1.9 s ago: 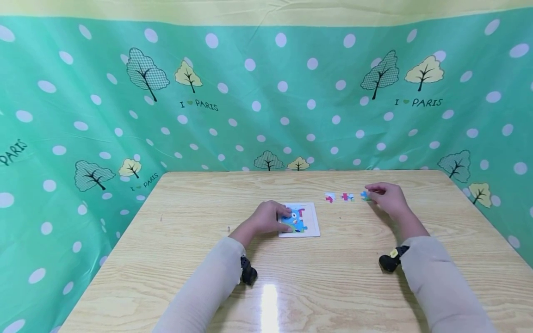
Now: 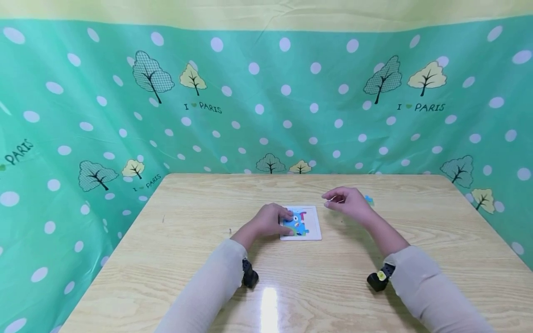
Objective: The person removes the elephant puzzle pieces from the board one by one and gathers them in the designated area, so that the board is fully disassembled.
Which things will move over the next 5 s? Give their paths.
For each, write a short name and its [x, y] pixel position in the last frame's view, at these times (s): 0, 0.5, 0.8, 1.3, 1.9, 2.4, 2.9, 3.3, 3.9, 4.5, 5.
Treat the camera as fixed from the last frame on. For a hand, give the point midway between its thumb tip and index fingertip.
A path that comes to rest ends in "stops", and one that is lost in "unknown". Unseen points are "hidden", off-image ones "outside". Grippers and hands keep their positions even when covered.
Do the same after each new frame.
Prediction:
right hand: [323, 202] [309, 206] [304, 213] [304, 215] [303, 215] [303, 214] [302, 214] [302, 213] [302, 213] [302, 213] [309, 210]

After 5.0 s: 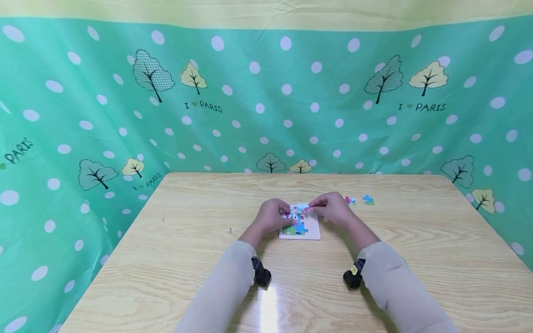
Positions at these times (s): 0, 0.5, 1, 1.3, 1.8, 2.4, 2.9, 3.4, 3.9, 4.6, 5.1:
pale blue puzzle piece with pink corner: [302, 206] [311, 206] [322, 205] [328, 206] [334, 209] [336, 214] [335, 215] [333, 216] [333, 216] [333, 216] hidden
right hand: [309, 209] [316, 209] [327, 209] [334, 209] [340, 212] [342, 216] [341, 216] [339, 212] [331, 208] [314, 209] [305, 215]

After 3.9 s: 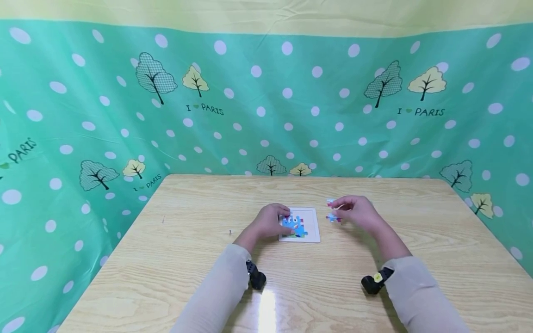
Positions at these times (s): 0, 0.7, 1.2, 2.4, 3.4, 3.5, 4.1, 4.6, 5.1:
blue puzzle piece with elephant eye: [297, 222] [297, 222] [297, 222] [297, 222] [297, 220] [298, 219] [303, 218] [313, 216] [322, 217]
right hand: [331, 211] [314, 211] [304, 218] [301, 224] [300, 219] [301, 218] [306, 216] [316, 215] [324, 215]

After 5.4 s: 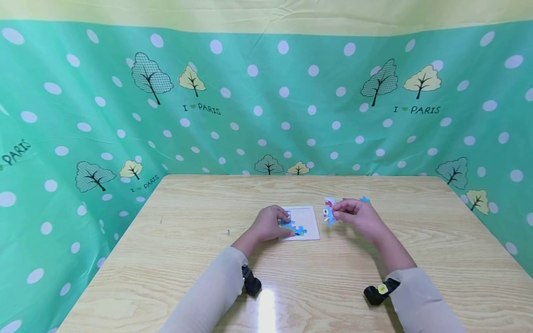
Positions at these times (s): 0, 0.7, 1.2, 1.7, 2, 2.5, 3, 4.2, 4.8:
blue puzzle piece with elephant eye: [328, 216] [345, 213] [351, 213] stops
right hand: [331, 213] [349, 211] [355, 212] [357, 215] [356, 214] [356, 213] [353, 210] [338, 213] [322, 218]

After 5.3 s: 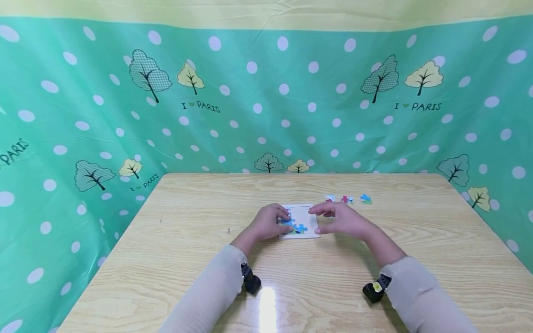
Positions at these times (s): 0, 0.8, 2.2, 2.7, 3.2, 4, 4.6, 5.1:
blue and green puzzle piece with dark spot: [300, 228] [300, 228] [300, 229] [301, 227] [306, 224] [316, 220] [324, 221] [334, 219]
right hand: [310, 222] [302, 230] [303, 230] [304, 228] [310, 224] [321, 221] [329, 223] [340, 222]

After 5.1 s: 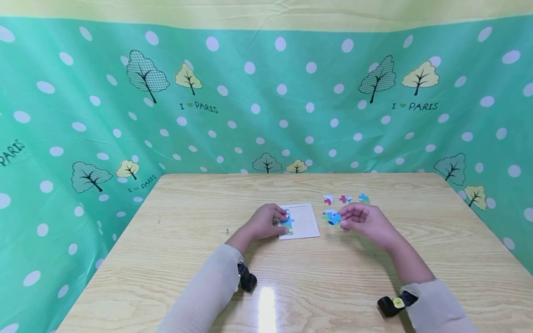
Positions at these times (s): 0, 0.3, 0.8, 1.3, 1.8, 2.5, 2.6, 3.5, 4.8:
blue and green puzzle piece with dark spot: [332, 218] [340, 217] [351, 215] [362, 215] [370, 211] stops
right hand: [339, 221] [346, 219] [357, 218] [367, 217] [375, 213] [377, 213] [377, 213] [374, 213] [363, 205]

